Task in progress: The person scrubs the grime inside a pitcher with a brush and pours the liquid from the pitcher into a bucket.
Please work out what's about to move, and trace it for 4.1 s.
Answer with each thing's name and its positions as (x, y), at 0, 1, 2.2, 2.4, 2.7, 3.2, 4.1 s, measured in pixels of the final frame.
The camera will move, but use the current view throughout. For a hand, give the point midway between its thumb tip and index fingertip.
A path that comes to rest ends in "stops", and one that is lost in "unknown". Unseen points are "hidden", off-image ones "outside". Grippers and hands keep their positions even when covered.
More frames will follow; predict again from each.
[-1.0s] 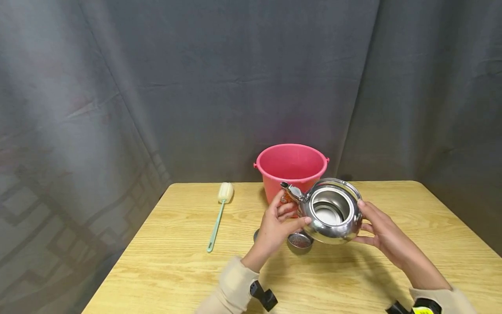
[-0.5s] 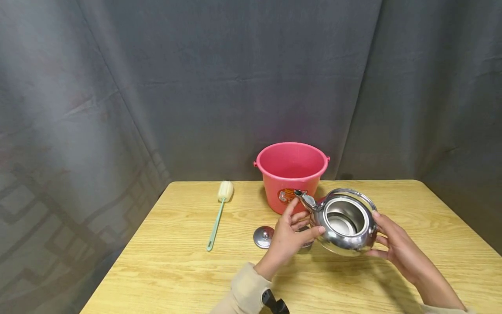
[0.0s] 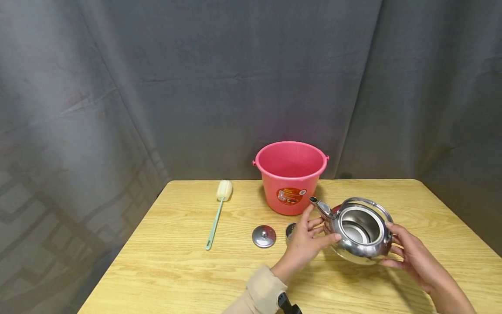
stainless steel teapot: (360, 233) (369, 244) (373, 247) stops
left hand: (329, 220) (343, 229) (347, 232) (348, 232) (348, 232) (346, 224) (343, 212)
right hand: (392, 228) (400, 241) (402, 242) (399, 241) (401, 242) stops

